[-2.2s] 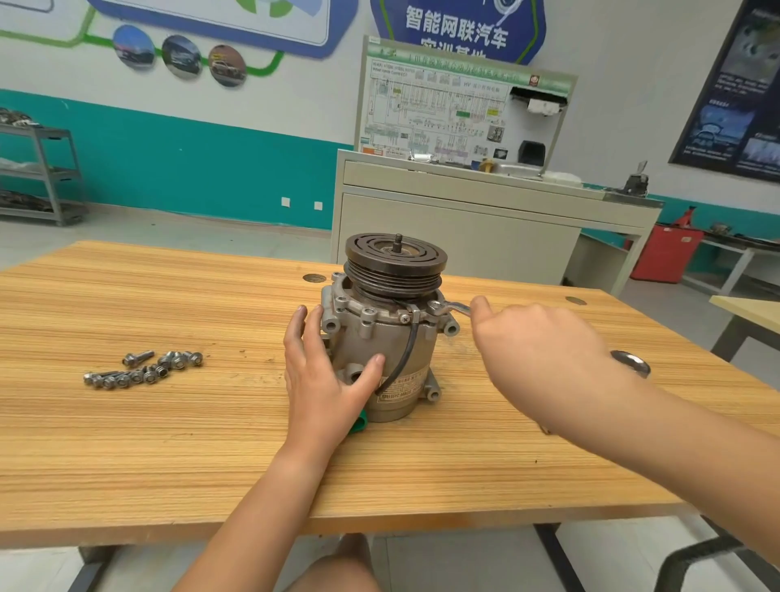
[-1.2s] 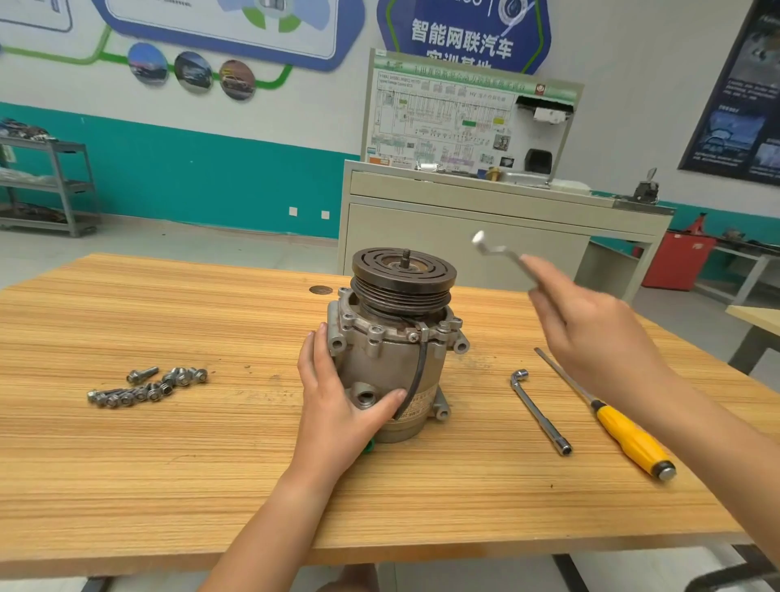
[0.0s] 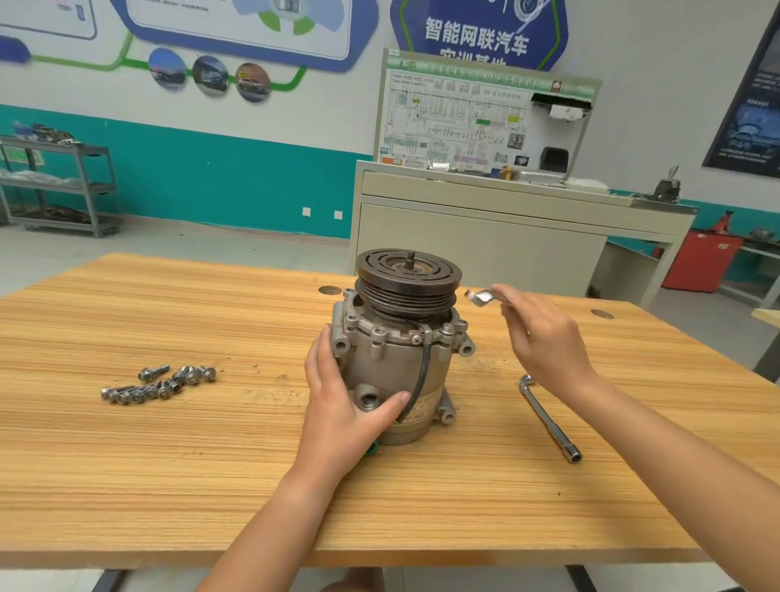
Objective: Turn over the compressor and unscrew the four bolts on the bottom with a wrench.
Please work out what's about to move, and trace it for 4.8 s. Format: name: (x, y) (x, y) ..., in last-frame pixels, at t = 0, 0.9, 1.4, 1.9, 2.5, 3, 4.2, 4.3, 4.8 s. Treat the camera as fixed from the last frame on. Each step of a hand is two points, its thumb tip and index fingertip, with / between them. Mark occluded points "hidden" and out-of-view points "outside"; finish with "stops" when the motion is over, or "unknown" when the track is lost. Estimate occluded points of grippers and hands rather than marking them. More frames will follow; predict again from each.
silver offset ring wrench: (500, 299) (524, 354) (489, 299) (534, 314) (532, 347) (532, 335) (478, 288) (474, 286) (529, 332)
left hand: (409, 399)/(326, 318) (409, 398)/(326, 318) (408, 397)/(325, 316) (408, 397)/(325, 317) (407, 396)/(324, 317) (413, 395)/(327, 319) (408, 382)/(334, 314) stops
right hand: (502, 313)/(493, 290) (526, 357)/(469, 300) (506, 310)/(495, 303) (529, 324)/(507, 295) (514, 347)/(486, 295) (520, 338)/(512, 330) (497, 290)/(474, 283) (493, 287)/(467, 276) (530, 337)/(489, 275)

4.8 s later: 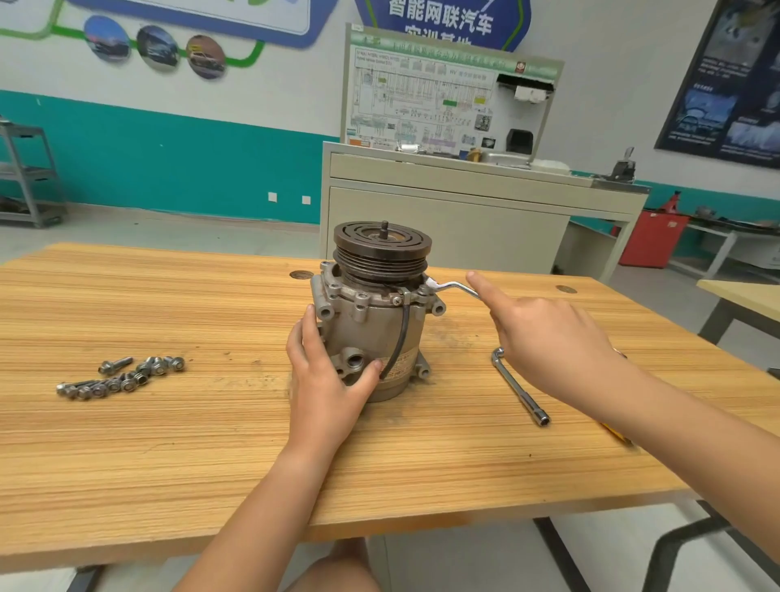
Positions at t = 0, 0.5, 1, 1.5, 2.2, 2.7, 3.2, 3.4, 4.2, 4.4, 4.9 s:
silver offset ring wrench: (500, 304) (497, 296) (446, 259) (495, 298) (478, 264) (522, 208) (483, 304) (488, 304) (450, 262) (468, 255) (496, 302)
right hand: (501, 309)/(461, 249) (479, 293)/(447, 253) (454, 254)/(438, 243) (500, 299)/(462, 269) (497, 245)/(444, 237) (497, 219)/(495, 198) (487, 303)/(446, 246) (506, 307)/(455, 248) (471, 272)/(450, 267) (459, 253)/(451, 230) (503, 304)/(462, 259)

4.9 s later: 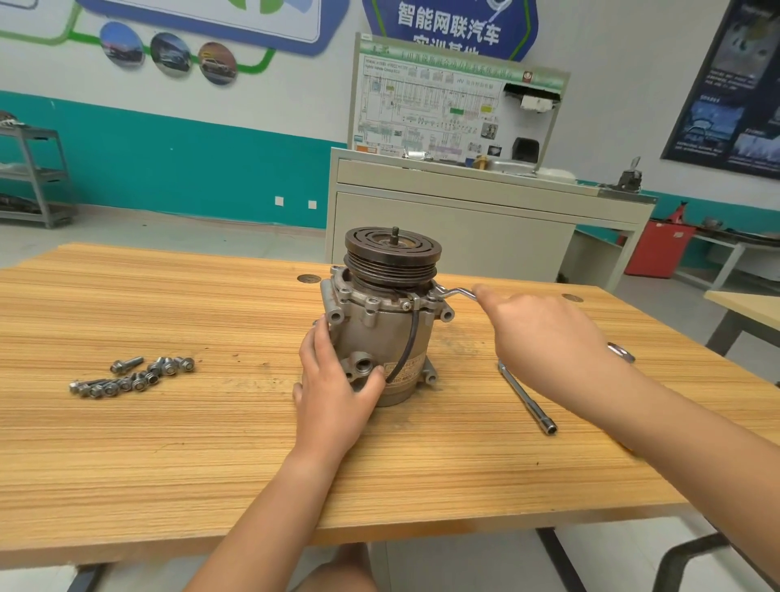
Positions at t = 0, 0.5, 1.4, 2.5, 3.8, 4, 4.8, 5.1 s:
silver offset ring wrench: (506, 310) (507, 299) (519, 295) (452, 269) (456, 269) (496, 254) (504, 302) (466, 268)
right hand: (513, 312)/(471, 266) (471, 303)/(464, 278) (524, 299)/(510, 294) (467, 267)/(452, 267) (465, 263)/(450, 261) (487, 255)/(483, 252) (505, 299)/(468, 263) (482, 265)/(456, 259)

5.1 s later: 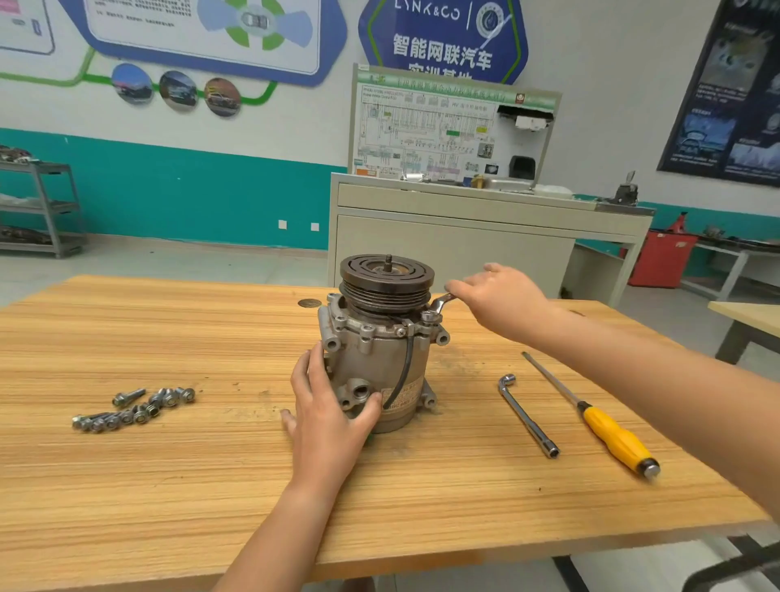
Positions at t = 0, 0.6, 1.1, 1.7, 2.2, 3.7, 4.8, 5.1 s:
silver offset ring wrench: (461, 292) (498, 308) (491, 334) (442, 292) (497, 329) (496, 333) (519, 316) (501, 322)
right hand: (476, 289)/(451, 283) (490, 309)/(462, 267) (492, 333)/(446, 279) (452, 287)/(432, 277) (507, 334)/(476, 312) (506, 336)/(472, 302) (525, 318)/(496, 293) (502, 329)/(480, 323)

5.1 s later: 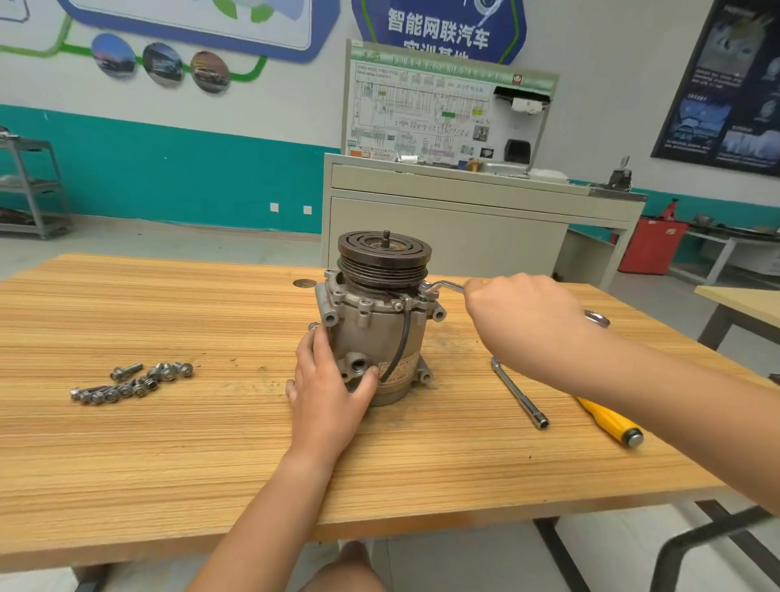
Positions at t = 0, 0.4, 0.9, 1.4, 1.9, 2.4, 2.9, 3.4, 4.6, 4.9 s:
silver offset ring wrench: (497, 297) (496, 290) (499, 243) (491, 302) (484, 268) (503, 249) (488, 301) (440, 269) (482, 277) (443, 272)
right hand: (498, 303)/(477, 297) (493, 293)/(482, 293) (480, 244)/(476, 233) (495, 297)/(462, 277) (496, 262)/(477, 265) (497, 256)/(488, 230) (480, 297)/(444, 277) (448, 266)/(431, 255) (495, 276)/(460, 258) (448, 271)/(433, 263)

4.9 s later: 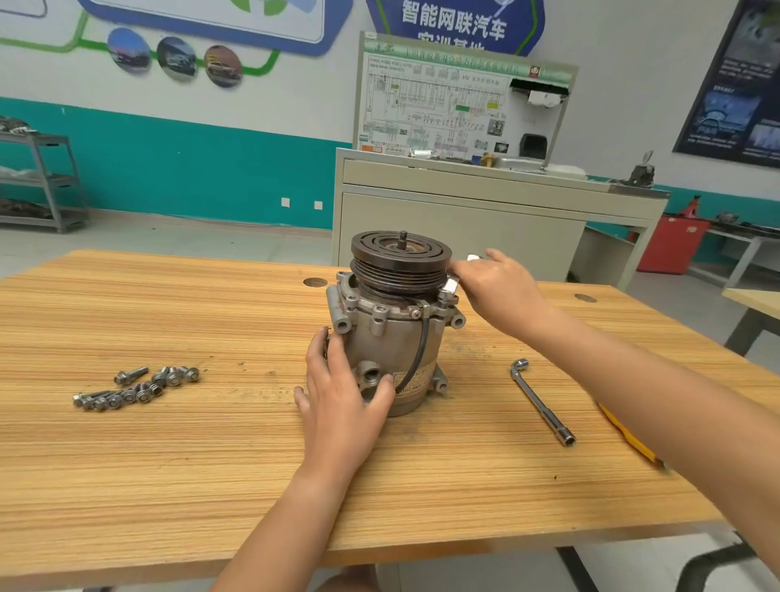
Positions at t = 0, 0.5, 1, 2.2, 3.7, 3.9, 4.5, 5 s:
silver offset ring wrench: (461, 275) (516, 309) (500, 333) (515, 299) (503, 317) (519, 280) (529, 252) (519, 317)
left hand: (390, 372)/(338, 323) (388, 371)/(335, 323) (385, 382)/(334, 324) stops
right hand: (467, 273)/(450, 265) (525, 313)/(482, 271) (472, 326)/(454, 314) (516, 300)/(477, 260) (504, 316)/(464, 265) (507, 275)/(482, 264) (525, 265)/(510, 248) (514, 318)/(489, 278)

